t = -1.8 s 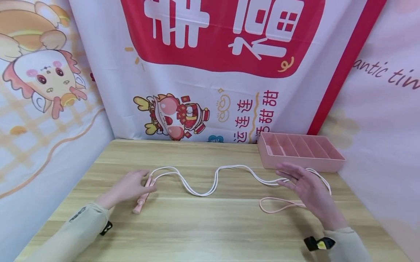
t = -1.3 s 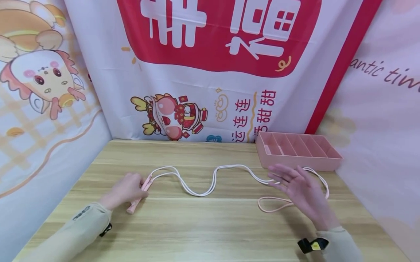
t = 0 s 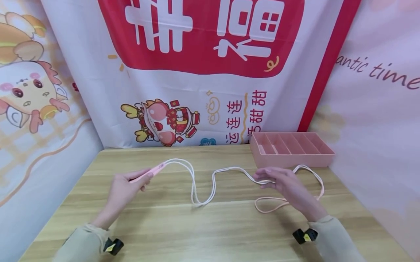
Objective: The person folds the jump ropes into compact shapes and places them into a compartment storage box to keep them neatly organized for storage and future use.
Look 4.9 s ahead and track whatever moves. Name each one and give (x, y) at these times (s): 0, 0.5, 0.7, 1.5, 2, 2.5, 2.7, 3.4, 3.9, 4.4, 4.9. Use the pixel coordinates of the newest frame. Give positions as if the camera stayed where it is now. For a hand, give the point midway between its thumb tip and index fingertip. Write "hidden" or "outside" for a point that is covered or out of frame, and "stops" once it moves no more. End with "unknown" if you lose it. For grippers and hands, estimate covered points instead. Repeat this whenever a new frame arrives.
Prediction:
pink and white jump rope: (214, 175) (214, 174) (219, 173) (228, 169) (226, 171) (225, 172) (224, 172) (229, 153) (229, 166) (226, 172) (223, 175)
left hand: (149, 171) (172, 168) (181, 170) (196, 174) (204, 184) (202, 190) (201, 191) (183, 164) (197, 172) (206, 179) (208, 183)
right hand: (258, 171) (230, 164) (219, 165) (233, 161) (229, 165) (230, 164) (231, 164) (234, 168) (218, 176) (215, 176) (213, 179)

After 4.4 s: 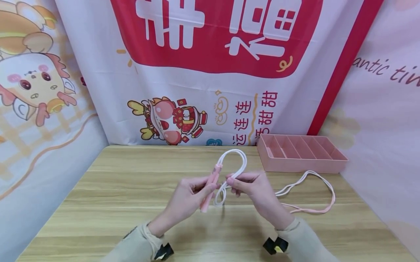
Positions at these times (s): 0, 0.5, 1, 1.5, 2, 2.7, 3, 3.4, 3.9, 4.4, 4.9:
pink and white jump rope: (235, 175) (232, 178) (227, 180) (217, 180) (214, 180) (218, 181) (227, 193) (229, 203) (232, 197) (219, 179) (218, 183)
left hand: (215, 182) (216, 186) (216, 189) (211, 184) (209, 180) (209, 187) (218, 199) (223, 205) (220, 199) (209, 181) (210, 185)
right hand: (223, 179) (221, 182) (219, 182) (206, 199) (210, 210) (230, 202) (232, 205) (229, 194) (236, 182) (225, 192) (226, 209)

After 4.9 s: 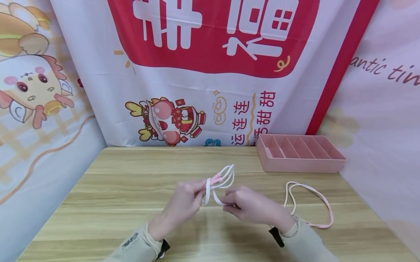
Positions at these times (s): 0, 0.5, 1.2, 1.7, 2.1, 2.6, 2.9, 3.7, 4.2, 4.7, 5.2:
pink and white jump rope: (215, 183) (213, 200) (215, 207) (217, 207) (214, 202) (218, 199) (221, 206) (224, 191) (217, 183) (211, 178) (209, 183)
left hand: (207, 185) (214, 198) (215, 207) (215, 212) (212, 208) (214, 202) (213, 209) (215, 190) (210, 182) (204, 179) (204, 184)
right hand: (223, 209) (211, 204) (213, 203) (215, 202) (213, 197) (221, 192) (222, 187) (224, 187) (215, 195) (214, 202) (213, 208)

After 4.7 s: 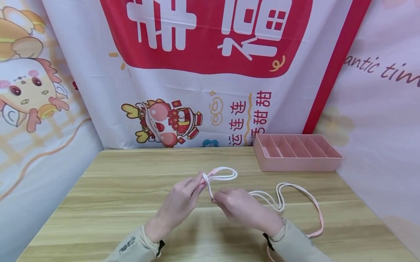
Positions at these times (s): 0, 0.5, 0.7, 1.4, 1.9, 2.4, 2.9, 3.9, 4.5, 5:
pink and white jump rope: (208, 179) (207, 184) (209, 188) (212, 196) (216, 198) (217, 199) (217, 197) (208, 184) (206, 182) (203, 180)
left hand: (201, 180) (201, 185) (203, 188) (208, 198) (214, 203) (213, 201) (214, 198) (208, 183) (205, 181) (201, 179)
right hand: (212, 203) (211, 209) (209, 208) (213, 197) (213, 189) (216, 188) (218, 187) (209, 197) (210, 198) (209, 201)

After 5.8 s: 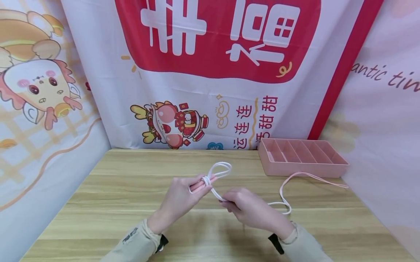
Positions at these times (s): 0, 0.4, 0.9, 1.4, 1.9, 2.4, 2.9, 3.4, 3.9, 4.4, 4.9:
pink and white jump rope: (208, 181) (211, 189) (215, 200) (218, 202) (220, 209) (221, 203) (218, 187) (212, 180) (206, 175) (209, 179) (214, 190)
left hand: (208, 181) (211, 190) (214, 205) (215, 208) (215, 215) (219, 203) (214, 187) (208, 179) (201, 172) (207, 176) (214, 189)
right hand: (221, 206) (224, 205) (215, 201) (219, 196) (223, 196) (228, 185) (223, 186) (216, 195) (213, 197) (218, 199) (220, 197)

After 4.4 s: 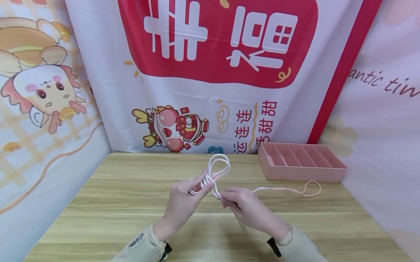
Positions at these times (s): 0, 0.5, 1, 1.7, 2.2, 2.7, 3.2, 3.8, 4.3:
pink and white jump rope: (209, 181) (214, 193) (214, 197) (214, 203) (214, 203) (216, 205) (216, 199) (213, 188) (211, 185)
left hand: (207, 178) (215, 191) (217, 197) (219, 204) (217, 205) (215, 210) (216, 200) (211, 187) (209, 184)
right hand: (218, 201) (220, 200) (216, 200) (218, 199) (215, 195) (219, 188) (223, 182) (220, 186) (220, 195)

